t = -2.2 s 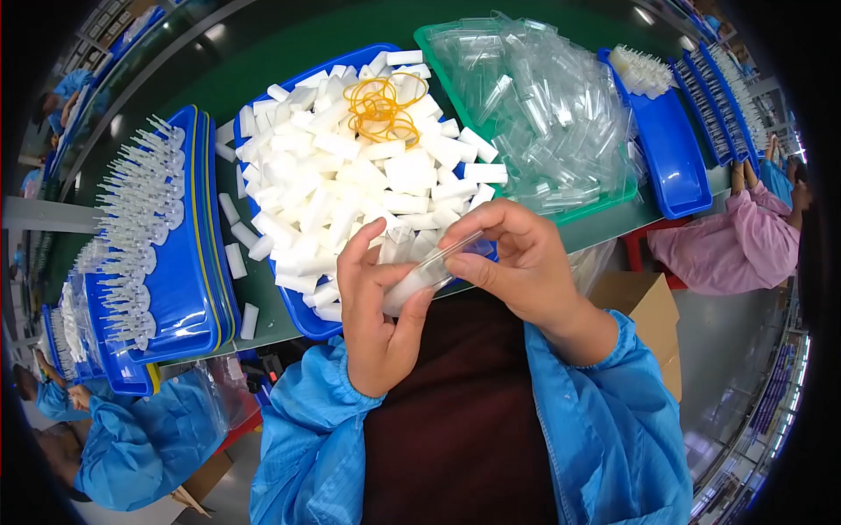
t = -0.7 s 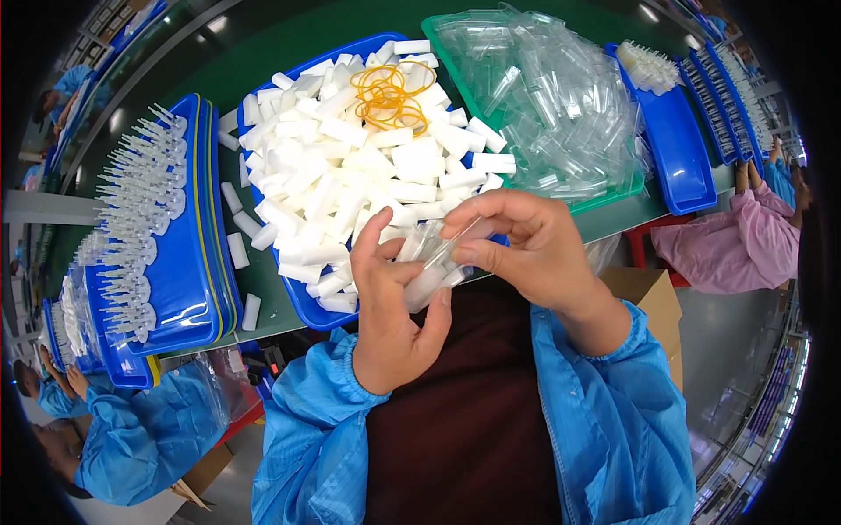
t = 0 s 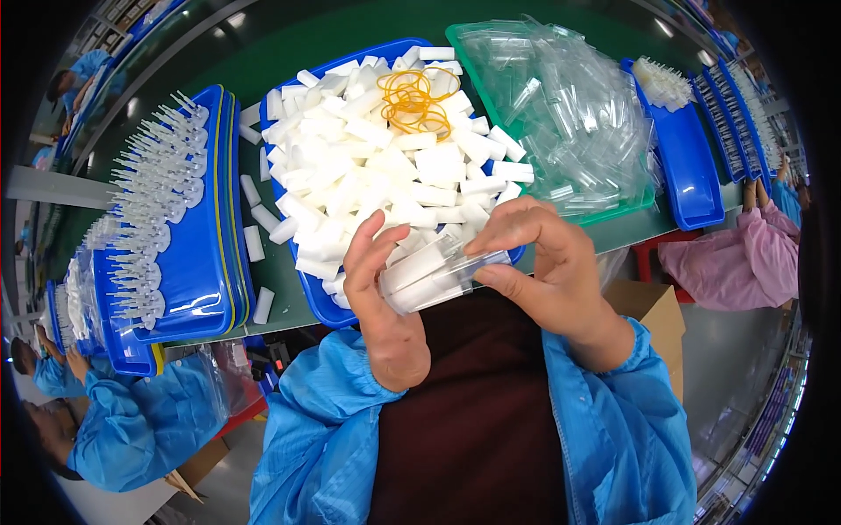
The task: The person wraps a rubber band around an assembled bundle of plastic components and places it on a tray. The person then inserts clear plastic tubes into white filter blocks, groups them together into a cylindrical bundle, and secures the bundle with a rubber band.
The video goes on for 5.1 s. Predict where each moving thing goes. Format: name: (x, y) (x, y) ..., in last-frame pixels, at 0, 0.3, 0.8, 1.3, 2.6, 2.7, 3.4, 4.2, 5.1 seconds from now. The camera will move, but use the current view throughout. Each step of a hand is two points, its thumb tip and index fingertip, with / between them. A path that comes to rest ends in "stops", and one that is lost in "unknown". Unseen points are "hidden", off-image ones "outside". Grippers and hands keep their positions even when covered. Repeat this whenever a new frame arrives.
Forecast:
cylindrical bundle of white blocks in clear sleeves: (427, 276) (419, 277) (424, 289) (433, 287) (373, 290) (371, 293) (414, 328) (426, 290) (438, 295)
yellow rubber band: hidden hidden hidden hidden (416, 216) (411, 238) (419, 263) (428, 291) (438, 304)
left hand: (377, 363)/(375, 236) (378, 393)/(355, 245) (391, 402)/(363, 262) (418, 425)/(369, 236) (437, 298)/(405, 263) (433, 295)/(399, 261) (450, 359)/(433, 273) (458, 294)/(360, 236) (437, 303)/(426, 215)
right hand: (480, 274)/(489, 251) (470, 290)/(478, 268) (462, 312)/(474, 289) (459, 313)/(462, 284) (421, 202)/(430, 190) (424, 229)/(431, 216) (635, 164)/(530, 207) (471, 321)/(423, 246) (464, 351)/(444, 226)

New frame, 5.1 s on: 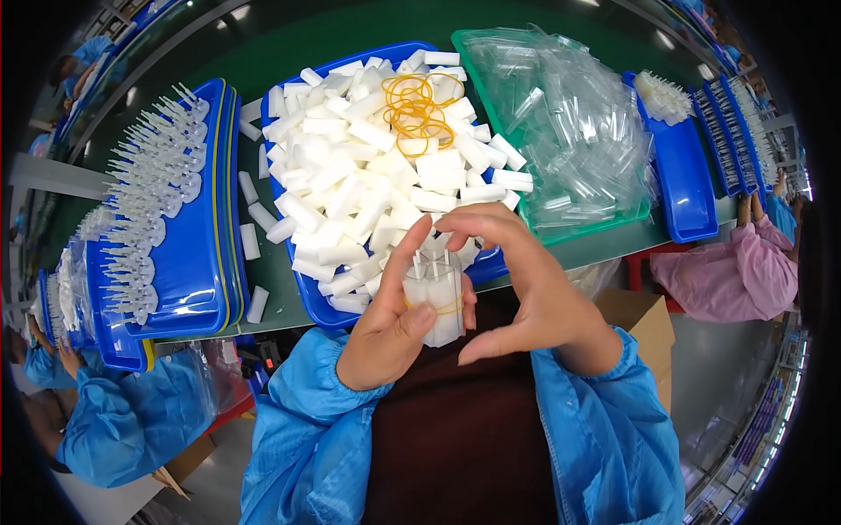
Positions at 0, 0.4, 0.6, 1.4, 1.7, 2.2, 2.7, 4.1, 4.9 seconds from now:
cylindrical bundle of white blocks in clear sleeves: (435, 301) (442, 293) (448, 292) (450, 278) (458, 291) (451, 287) (451, 290) (437, 275) (447, 275)
yellow rubber band: (435, 310) (445, 293) (452, 290) (453, 291) (454, 292) (452, 300) (440, 293) (437, 275) (446, 271)
left hand: (435, 310)/(424, 220) (415, 283)/(446, 238) (427, 290)/(453, 238) (459, 319)/(439, 242) (463, 324)/(408, 243) (453, 307)/(410, 218) (454, 308)/(457, 255) (397, 253)/(452, 240) (394, 258)/(456, 240)
right hand: (459, 357)/(444, 233) (451, 324)/(440, 254) (452, 323)/(438, 258) (450, 325)/(451, 234) (452, 326)/(444, 262) (449, 344)/(442, 233) (491, 293)/(474, 249) (451, 311)/(447, 234) (454, 313)/(458, 231)

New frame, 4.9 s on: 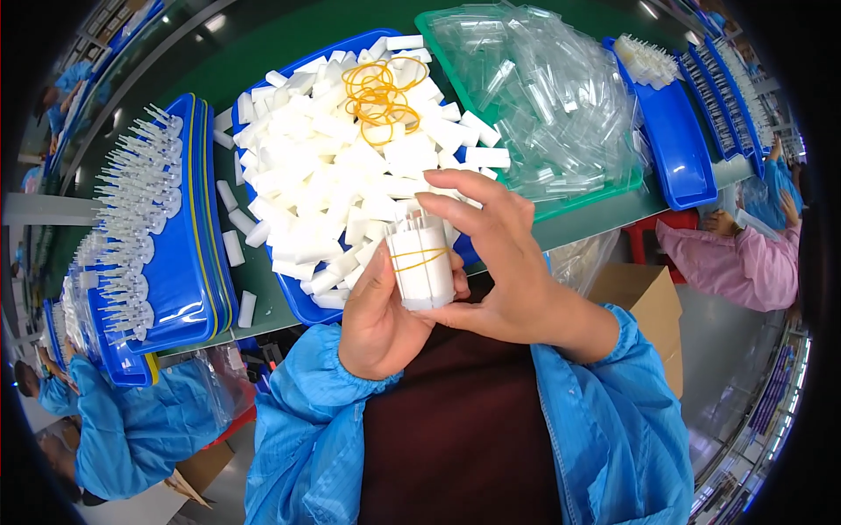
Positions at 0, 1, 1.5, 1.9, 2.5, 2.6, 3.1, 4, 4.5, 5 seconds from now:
cylindrical bundle of white blocks in clear sleeves: (422, 262) (421, 268) (415, 275) (424, 270) (428, 302) (426, 313) (600, 171) (690, 103) (671, 92) (635, 131)
yellow rubber band: (420, 259) (420, 264) (416, 273) (425, 267) (436, 317) (430, 324) (585, 164) hidden hidden (637, 131)
left hand: (367, 250)/(431, 226) (378, 246)/(436, 222) (363, 253)/(436, 240) (369, 250)/(438, 230) (405, 319)/(442, 265) (418, 338)/(434, 267) (450, 332)/(472, 273) (390, 351)/(400, 303) (381, 354)/(386, 308) (447, 353)/(434, 253)
right hand: (434, 302)/(424, 216) (435, 297)/(416, 225) (430, 302)/(416, 226) (437, 295)/(421, 231) (430, 330)/(407, 260) (446, 363)/(409, 291) (571, 209)/(621, 127) (685, 89)/(703, 102) (667, 76)/(675, 92) (659, 116)/(655, 104)

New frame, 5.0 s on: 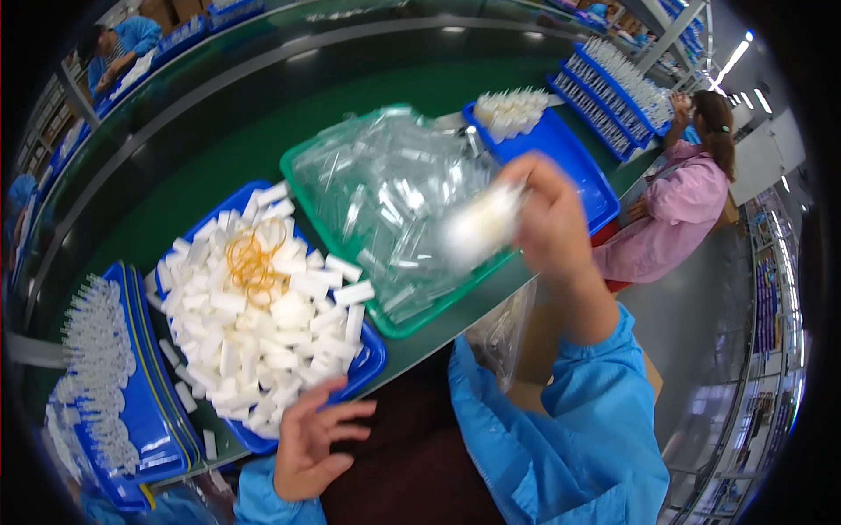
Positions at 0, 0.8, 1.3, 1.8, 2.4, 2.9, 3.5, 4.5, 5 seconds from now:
cylindrical bundle of white blocks in clear sleeves: (482, 223) (349, 364) (376, 358) (579, 118) (538, 118) hidden hidden hidden hidden
yellow rubber band: (485, 222) (347, 364) (369, 364) hidden hidden hidden hidden hidden hidden
translucent plastic base with prongs: hidden hidden hidden hidden hidden (109, 398) (199, 431) (300, 427) (302, 423)
white filter block: hidden hidden hidden hidden hidden hidden (241, 289) (302, 342) (296, 349)
left hand: (355, 462)/(322, 391) (309, 380)/(349, 345) (314, 374)/(381, 352) (254, 483)/(276, 437) (177, 484)/(164, 456) (118, 395)/(107, 379) (213, 447)/(187, 437) (314, 447)/(306, 442) (314, 442)/(304, 437)
right hand: (504, 198)/(502, 182) (374, 369)/(343, 319) (403, 377)/(378, 315) (577, 108)/(588, 111) (558, 101)/(549, 115) (379, 128)/(369, 115) (260, 296)/(237, 276) (304, 344)/(276, 325) (293, 348)/(288, 323)

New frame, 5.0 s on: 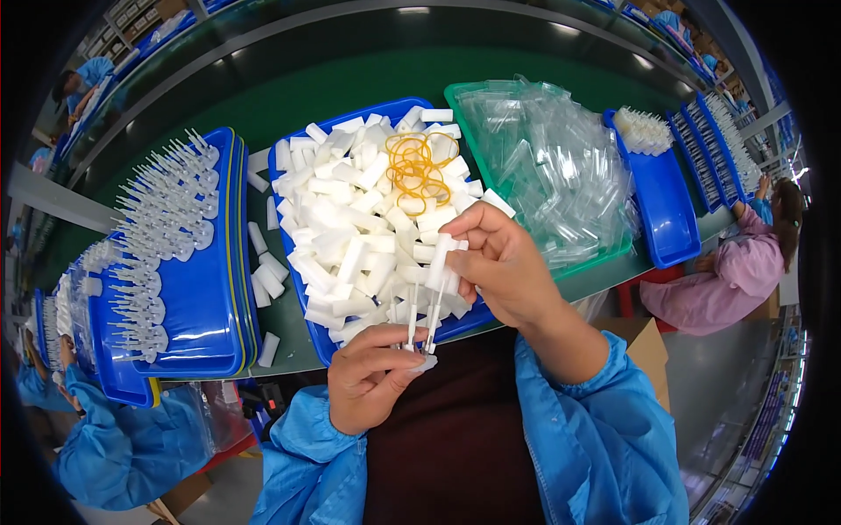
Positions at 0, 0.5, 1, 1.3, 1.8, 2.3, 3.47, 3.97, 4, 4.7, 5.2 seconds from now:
translucent plastic base with prongs: (419, 345) (407, 344) (390, 350) (367, 360) (335, 357) (350, 347) (394, 350) (389, 354) (390, 356) (374, 359) (383, 356)
white filter block: (447, 264) (435, 278) (405, 323) (368, 338) (343, 335) (360, 326) (417, 336) (414, 340) (414, 341) (398, 334) (406, 329)
white filter block: hidden hidden hidden hidden hidden (345, 239) (401, 287) (392, 320) (390, 324) (379, 339) (391, 334)
left hand: (421, 370)/(419, 361) (405, 364)/(404, 352) (392, 368)/(386, 355) (371, 378)/(360, 368) (342, 374)/(323, 366) (354, 362)/(340, 352) (402, 370)/(409, 365) (400, 367)/(398, 360) (400, 366)/(394, 359) (384, 369)/(365, 359) (393, 365)/(379, 357)
right hand: (447, 262)/(446, 235) (439, 271)/(436, 252) (418, 303)/(407, 291) (387, 326)/(365, 305) (342, 267)/(329, 237) (350, 251)/(343, 228) (406, 281)/(391, 253) (412, 305)/(397, 294) (411, 309)/(397, 297) (371, 218)/(359, 191) (384, 225)/(375, 208)

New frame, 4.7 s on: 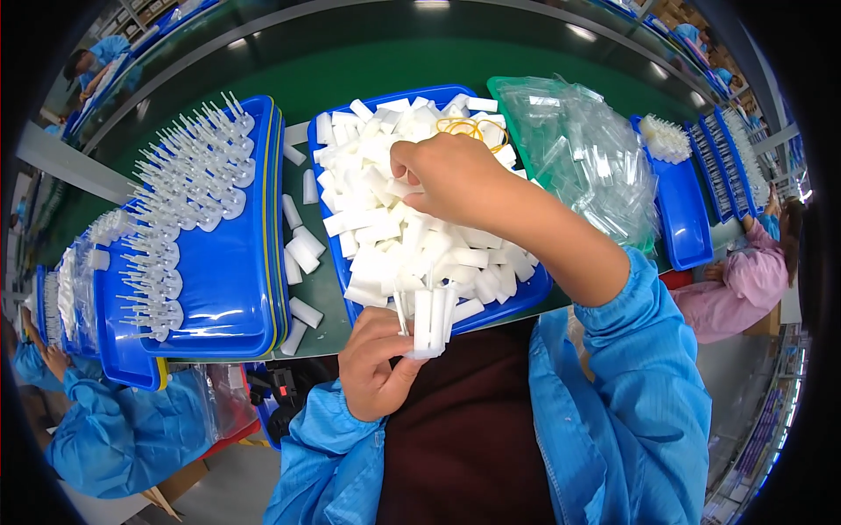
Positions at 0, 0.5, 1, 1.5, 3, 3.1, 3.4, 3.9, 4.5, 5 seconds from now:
translucent plastic base with prongs: (420, 340) (429, 337) (438, 341) (454, 344) (450, 337) (449, 339) (453, 348) (422, 338) stops
white filter block: (447, 315) (454, 310) (464, 318) (486, 329) (480, 328) (480, 330) (479, 338) hidden hidden hidden
white filter block: (427, 319) (438, 315) (453, 325) (476, 333) (469, 322) (469, 326) (464, 335) (436, 310) stops
white filter block: hidden (414, 201) (433, 207) (464, 268) (458, 310) (456, 317) (451, 329) (425, 316) stops
left hand: (428, 351)/(413, 339) (437, 348)/(427, 338) (439, 350)/(437, 339) (453, 355)/(463, 351) (446, 353)/(465, 344) (447, 355)/(466, 344) (452, 357)/(433, 342) (426, 342)/(422, 343) (422, 340)/(417, 338) (421, 340)/(423, 336)
right hand: (418, 197)/(407, 169) (429, 206)/(421, 188) (459, 205)/(451, 194) (488, 263)/(483, 257) (476, 297)/(461, 285) (476, 302)/(467, 294) (470, 319)/(463, 309) (397, 189)/(411, 159) (413, 200)/(405, 186) (414, 207)/(386, 197)

